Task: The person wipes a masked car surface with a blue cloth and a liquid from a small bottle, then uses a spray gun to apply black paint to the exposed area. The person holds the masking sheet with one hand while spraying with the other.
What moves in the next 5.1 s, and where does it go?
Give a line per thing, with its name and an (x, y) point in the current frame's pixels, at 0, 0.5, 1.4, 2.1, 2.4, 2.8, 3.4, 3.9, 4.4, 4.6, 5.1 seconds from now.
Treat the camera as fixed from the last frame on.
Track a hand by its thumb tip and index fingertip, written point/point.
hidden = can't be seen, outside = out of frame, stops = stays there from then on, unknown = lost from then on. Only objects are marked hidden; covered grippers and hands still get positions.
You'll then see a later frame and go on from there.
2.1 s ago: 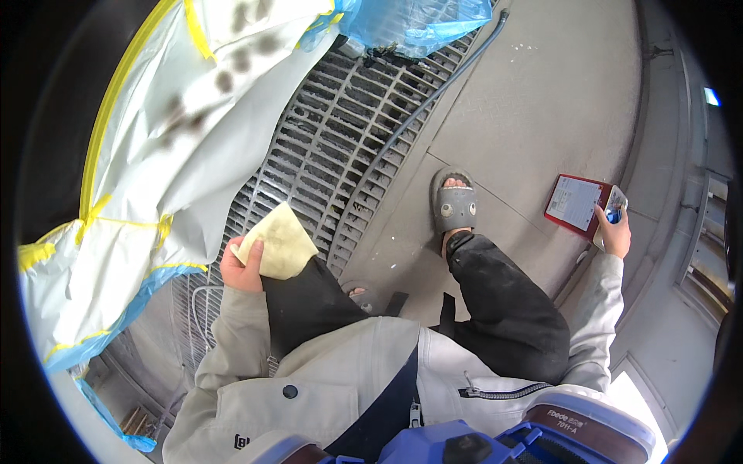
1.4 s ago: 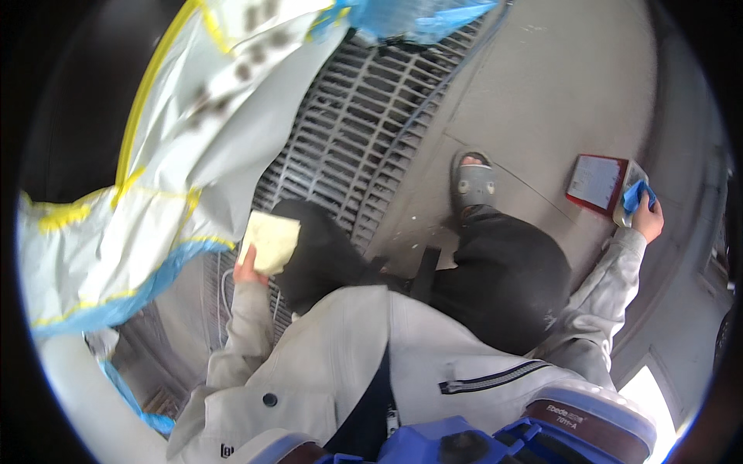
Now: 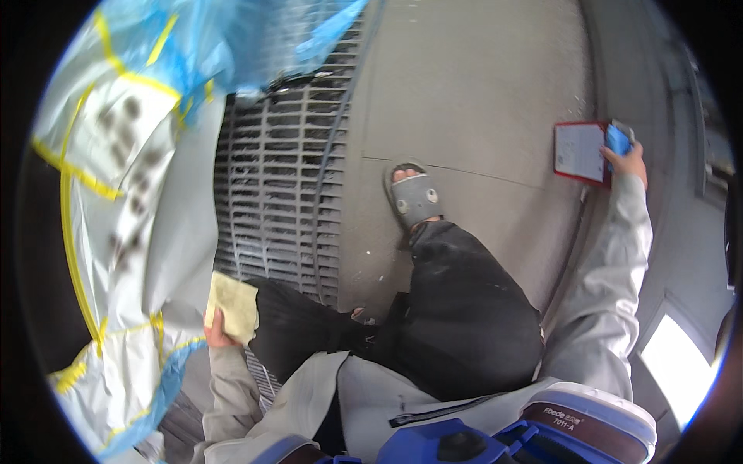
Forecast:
yellow wiping cloth: (233, 306) (265, 349) (245, 263) (285, 193) (287, 210) (274, 221) (190, 351) (186, 370) (158, 383) hidden hidden
blue air hose: (339, 116) (339, 116) (332, 110) (277, 160) (266, 174) (257, 184) (225, 343) (229, 340) (191, 320) (100, 323) (140, 436)
spray gun with metal cup: (284, 84) (284, 84) (284, 84) (284, 84) (284, 84) (284, 84) (284, 84) (272, 99) (300, 76) (178, 21) hidden
left hand: (214, 309)/(217, 296) (241, 326)/(253, 323) (255, 252)/(260, 233) (254, 107)/(280, 129) (251, 120)/(278, 146) (229, 131)/(259, 155) (169, 427)/(170, 391) (169, 431)/(174, 380) (137, 404)/(126, 354) (103, 360)/(106, 310) (175, 402)/(187, 363)
right hand: (602, 147)/(633, 141) (475, 79)/(481, 84) (355, 43)/(355, 54) (453, 141)/(454, 140) (561, 170)/(591, 192) (571, 154)/(591, 173) (352, 94)/(357, 85) (304, 102)/(302, 90) (324, 97)/(323, 92) (259, 25)/(276, 50) unknown

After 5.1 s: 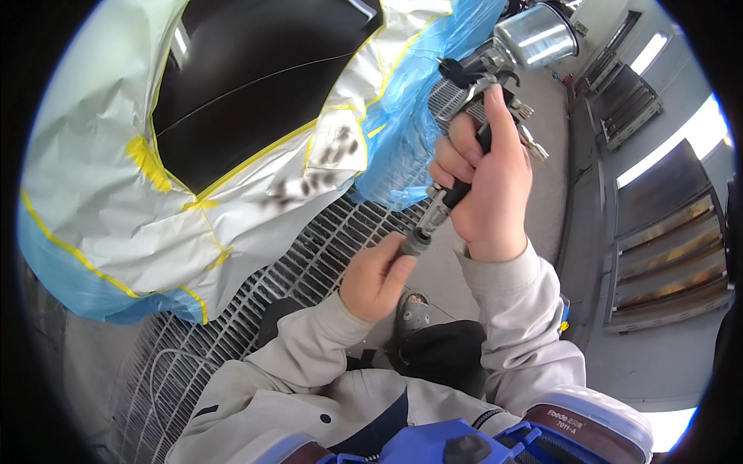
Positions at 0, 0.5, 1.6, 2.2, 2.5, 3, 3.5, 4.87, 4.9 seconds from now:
yellow wiping cloth: hidden hidden (323, 294) (324, 314) (322, 298) (317, 299) (280, 290) (183, 86) (181, 60)
blue air hose: (411, 246) (405, 276) (333, 313) (328, 313) (319, 323) (328, 323) (324, 323) (333, 303) (332, 304)
spray gun with metal cup: (490, 81) (391, 134) (310, 155) (327, 187) (320, 195) (317, 206) (304, 207) (335, 180) (333, 181)
left hand: (413, 259)/(407, 258) (401, 280)/(406, 297) (349, 281)/(345, 262) (349, 287)/(352, 276) (318, 280)/(317, 265) (299, 291)/(303, 279) (265, 289)/(266, 270) (235, 106)/(220, 61) (239, 83)/(223, 39)
right hand: (499, 91)/(483, 125) (438, 139)/(434, 169) (377, 162)/(321, 163) (378, 200)/(326, 185) (391, 202)/(327, 184) (380, 213)/(327, 199) (364, 211)/(316, 198) (384, 198)/(340, 217) (383, 198)/(340, 218)

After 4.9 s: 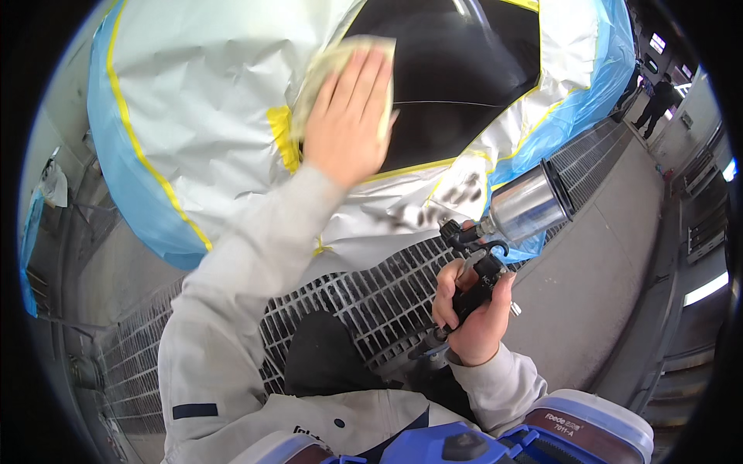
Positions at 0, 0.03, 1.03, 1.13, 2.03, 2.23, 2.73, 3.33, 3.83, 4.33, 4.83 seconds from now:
yellow wiping cloth: (342, 75) (346, 49) (346, 61) (364, 76) (432, 94) (430, 45) (471, 55) (372, 89) (368, 165) (322, 95) (358, 142)
blue air hose: (427, 346) (426, 346) (430, 353) (428, 354) (444, 341) (451, 340) (455, 328) (445, 342) (448, 348) (440, 349) (429, 353)
spray gun with metal cup: (490, 241) (488, 242) (489, 246) (485, 243) (517, 226) (523, 230) (530, 217) (508, 231) (509, 233) (502, 235) (494, 232)
left hand: (389, 117)/(389, 67) (401, 97)/(397, 46) (390, 107)/(396, 58) (394, 119)/(407, 76) (440, 121)/(468, 93) (449, 93)/(472, 60) (490, 97)/(514, 66) (379, 132)/(412, 98) (369, 174)/(403, 140) (360, 149)/(371, 104) (373, 165)/(390, 122)
right hand: (514, 268)/(464, 268) (513, 268)/(463, 269) (513, 271)/(467, 241) (509, 268)/(465, 239) (536, 254)/(480, 268) (541, 255)/(486, 263) (546, 243)/(499, 253) (541, 257)/(474, 255) (541, 258)/(479, 252) (536, 260)/(471, 272) (527, 259)/(474, 272)

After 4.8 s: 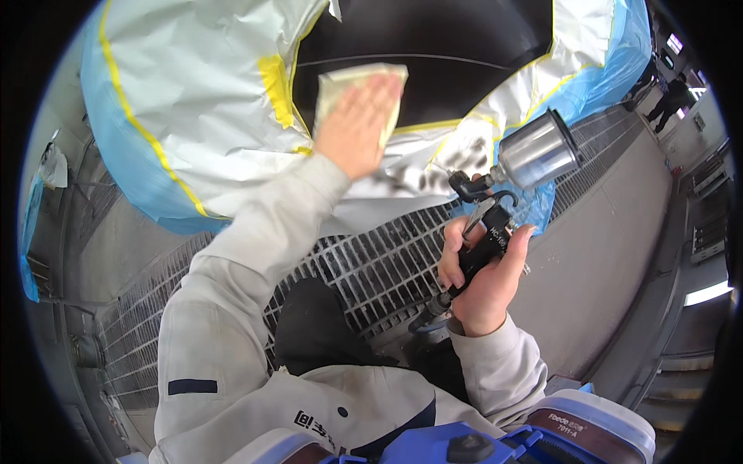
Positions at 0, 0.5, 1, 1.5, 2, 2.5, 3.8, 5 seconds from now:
yellow wiping cloth: (358, 99) (352, 74) (361, 121) (366, 274) (353, 273) (392, 299) (392, 290) (391, 293)
blue air hose: (424, 321) (424, 324) (428, 320) (411, 320) (399, 306) (393, 311) (410, 318) (405, 318)
spray gun with metal cup: (499, 193) (501, 194) (508, 199) (508, 208) (476, 196) (476, 207) (427, 197) (418, 197)
left hand: (373, 122)/(391, 78) (390, 94)/(397, 42) (376, 152)/(393, 106) (359, 268)/(372, 265) (338, 262)/(347, 261) (413, 298)/(419, 290) (407, 274)/(412, 271) (403, 276)/(410, 274)
right hand: (534, 224)/(476, 235) (536, 226)/(478, 236) (540, 230)/(477, 240) (554, 240)/(479, 234) (526, 225)/(455, 229) (510, 234)/(447, 192) (442, 202)/(406, 236) (428, 206)/(404, 233)

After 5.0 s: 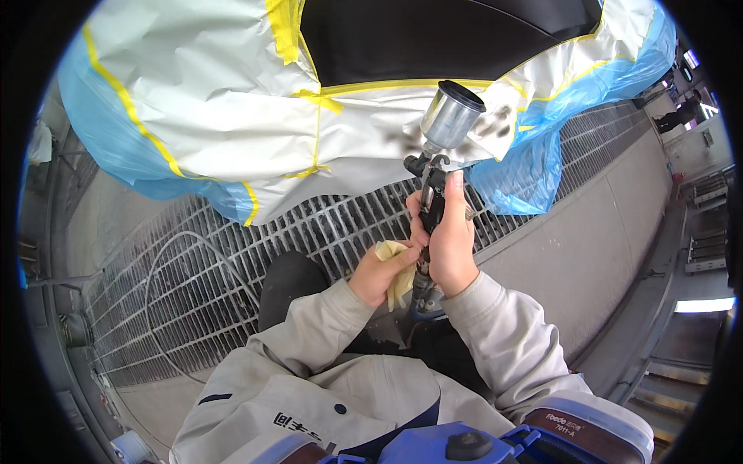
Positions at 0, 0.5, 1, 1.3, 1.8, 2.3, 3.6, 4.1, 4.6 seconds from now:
yellow wiping cloth: (397, 269) (398, 272) (400, 273) (402, 273) (403, 273) (404, 273) (434, 252) (420, 270) (420, 270)
blue air hose: (418, 304) (418, 305) (418, 306) (422, 306) (429, 305) (435, 298) (442, 301) (434, 300) (435, 299)
spray gun with metal cup: (438, 162) (436, 163) (437, 164) (439, 165) (431, 165) (434, 165) (445, 162) (482, 158) (478, 160)
left hand: (412, 252)/(418, 249) (411, 252)/(417, 250) (413, 254)/(422, 251) (417, 254)/(424, 254) (418, 255)/(426, 254) (419, 256)/(428, 253) (447, 229)/(454, 216) (440, 253)/(446, 248) (440, 251)/(446, 248)
right hand: (453, 174)/(421, 204) (453, 174)/(418, 200) (456, 175)/(416, 208) (457, 176)/(419, 205) (446, 179)/(420, 170) (451, 178)/(424, 169) (452, 177)/(436, 166) (509, 172)/(461, 203) (501, 171)/(450, 205)

